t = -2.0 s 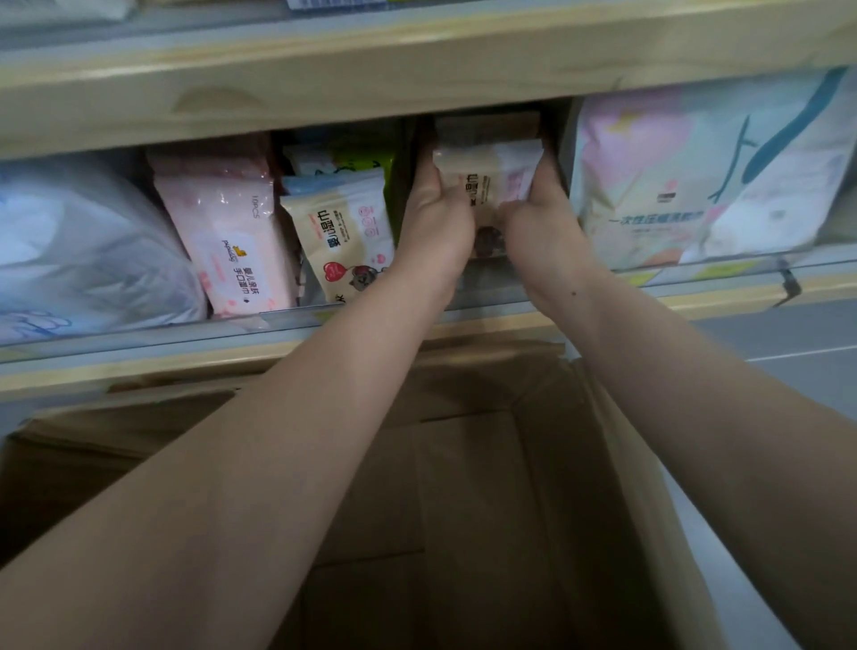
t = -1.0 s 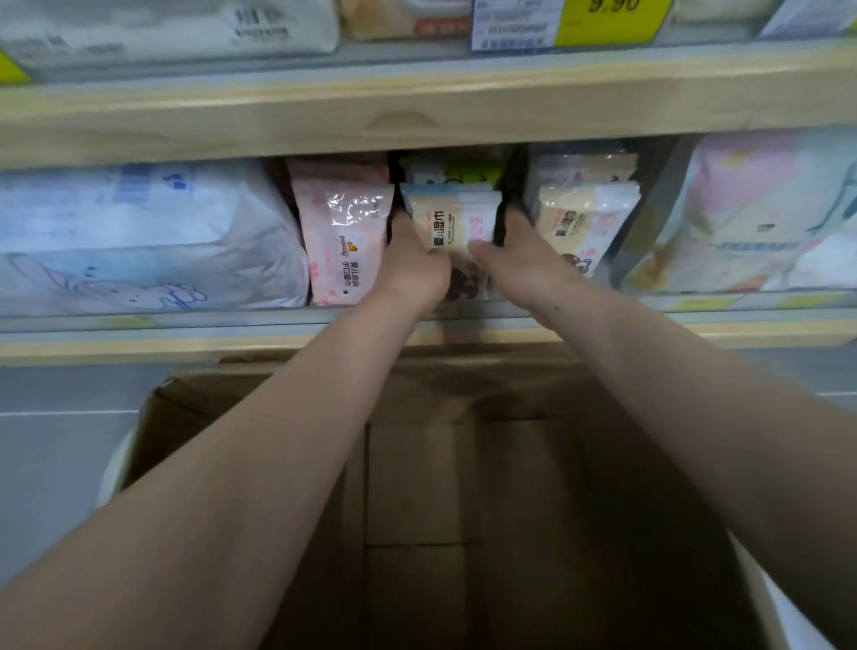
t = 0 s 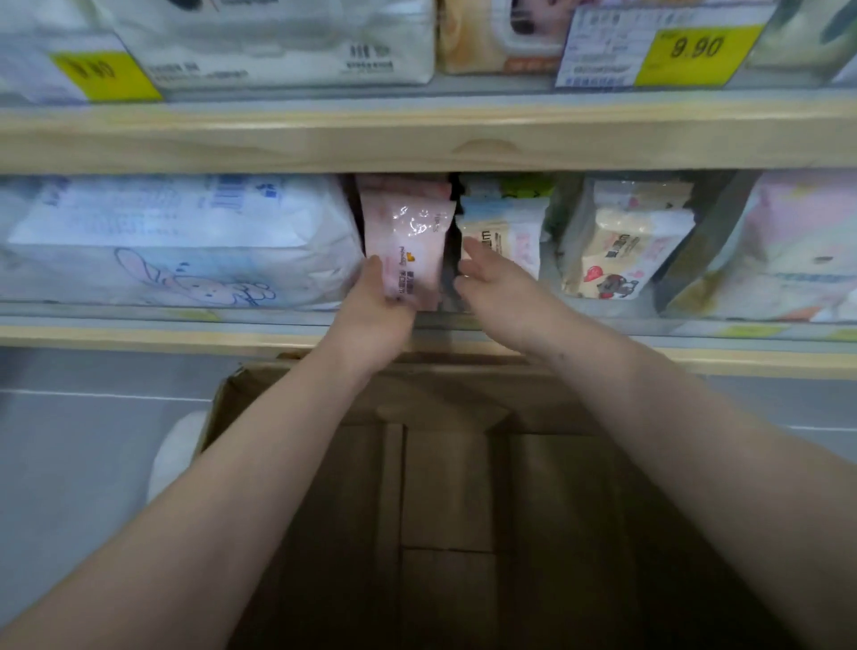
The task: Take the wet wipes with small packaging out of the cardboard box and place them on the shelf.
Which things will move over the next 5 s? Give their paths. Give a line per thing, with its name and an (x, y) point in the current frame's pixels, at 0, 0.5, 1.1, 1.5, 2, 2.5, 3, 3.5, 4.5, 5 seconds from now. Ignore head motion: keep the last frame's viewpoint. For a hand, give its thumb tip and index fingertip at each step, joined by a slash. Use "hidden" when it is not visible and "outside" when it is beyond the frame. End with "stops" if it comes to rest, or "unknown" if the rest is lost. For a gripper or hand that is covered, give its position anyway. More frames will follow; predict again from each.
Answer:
small cream and blue wet wipe packs: (503, 239) (503, 239) (500, 245) (510, 243) (507, 264) stops
left hand: (407, 301)/(413, 282) (421, 304)/(398, 268) (506, 288)/(474, 252) (506, 285)/(468, 214) (668, 108)/(657, 98) outside unknown
right hand: (453, 281)/(444, 248) (411, 273)/(419, 223) (537, 265)/(520, 247) (527, 284)/(506, 262) (826, 166)/(789, 127) outside unknown

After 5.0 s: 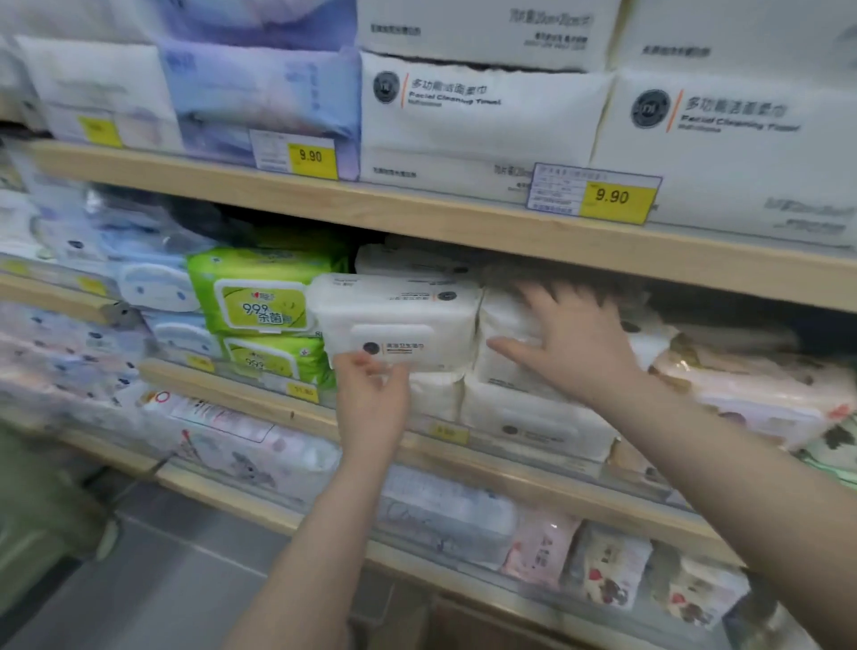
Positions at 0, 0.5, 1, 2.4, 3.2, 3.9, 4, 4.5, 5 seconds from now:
peach baby wipes pack: (750, 395) (750, 395) (750, 395) (750, 395) (702, 392) (685, 389) (686, 390) (675, 384) (682, 390)
green leaf-patterned wipes pack: (837, 442) (837, 442) (837, 442) (837, 442) (837, 442) (837, 442) (837, 442) outside outside
white lidded baby wipes pack: (569, 342) (564, 351) (564, 351) (564, 351) (554, 351) (540, 348) (539, 347) (527, 345) (527, 345)
white lidded baby wipes pack: (395, 323) (401, 315) (405, 316) (411, 311) (398, 319) stops
left hand: (398, 363)/(375, 353) (397, 374)/(348, 307) (302, 376)/(265, 323) (408, 303)/(418, 280) (652, 358)/(655, 312) (646, 359)/(628, 330) (646, 360)/(629, 326) (851, 432)/(833, 357) (842, 402)/(816, 358)
right hand: (490, 332)/(517, 276) (403, 317)/(424, 277) (381, 317)/(406, 275) (429, 316)/(462, 301) (701, 390)/(723, 358) (680, 356)/(707, 347) (682, 361)/(702, 340) (852, 469)/outside (840, 461)/outside

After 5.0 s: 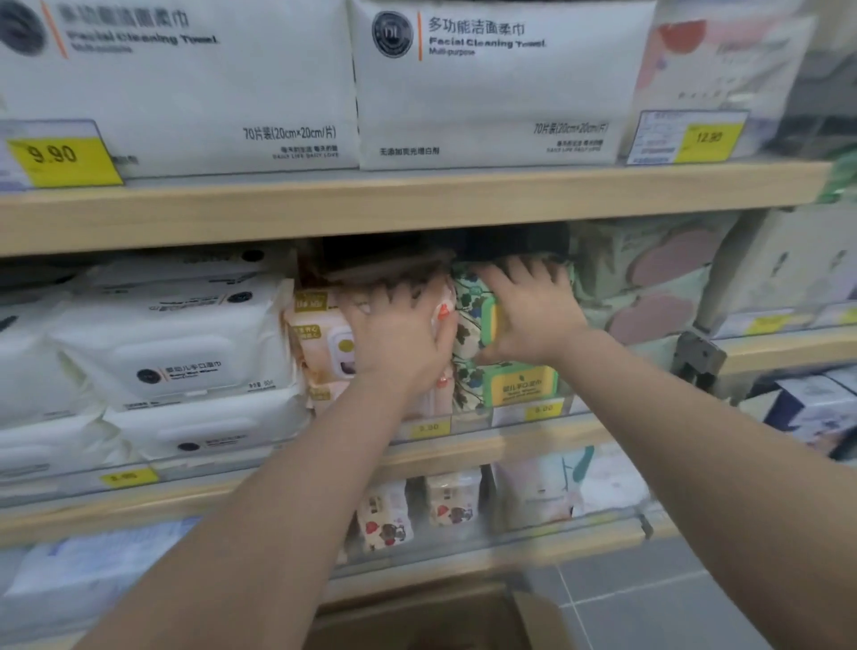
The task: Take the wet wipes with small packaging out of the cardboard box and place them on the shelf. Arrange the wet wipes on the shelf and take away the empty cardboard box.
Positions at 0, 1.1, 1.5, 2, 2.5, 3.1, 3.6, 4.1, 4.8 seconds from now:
open brown cardboard box: (435, 622) (435, 622) outside outside hidden hidden hidden hidden hidden
left hand: (448, 308)/(436, 272) outside outside outside unknown
right hand: (476, 356)/(476, 263) outside/(598, 643) outside outside/(462, 578) unknown

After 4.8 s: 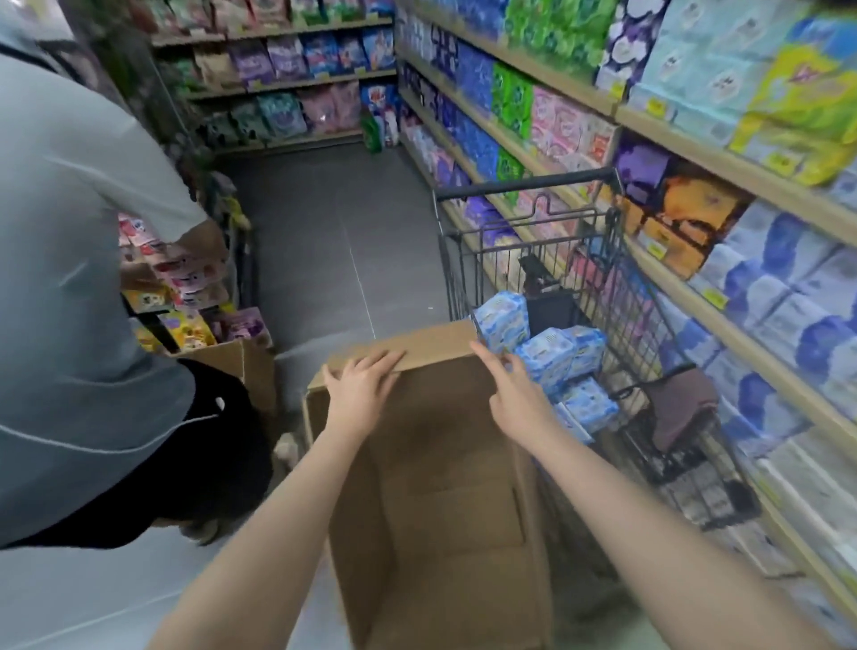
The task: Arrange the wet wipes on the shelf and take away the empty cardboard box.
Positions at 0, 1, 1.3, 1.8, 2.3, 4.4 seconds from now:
open brown cardboard box: (431, 503) (362, 218) (366, 176) (395, 124) (392, 107) (366, 118)
left hand: (396, 372)/(402, 350) (340, 160)/(344, 151) (361, 122)/(366, 111) (355, 95)/(356, 86) (345, 86)/(344, 82) (339, 115)/(339, 115)
right hand: (504, 393)/(475, 337) (404, 171)/(387, 137) (407, 133)/(394, 103) (431, 121)/(428, 94) (440, 101)/(440, 82) (393, 117)/(394, 112)

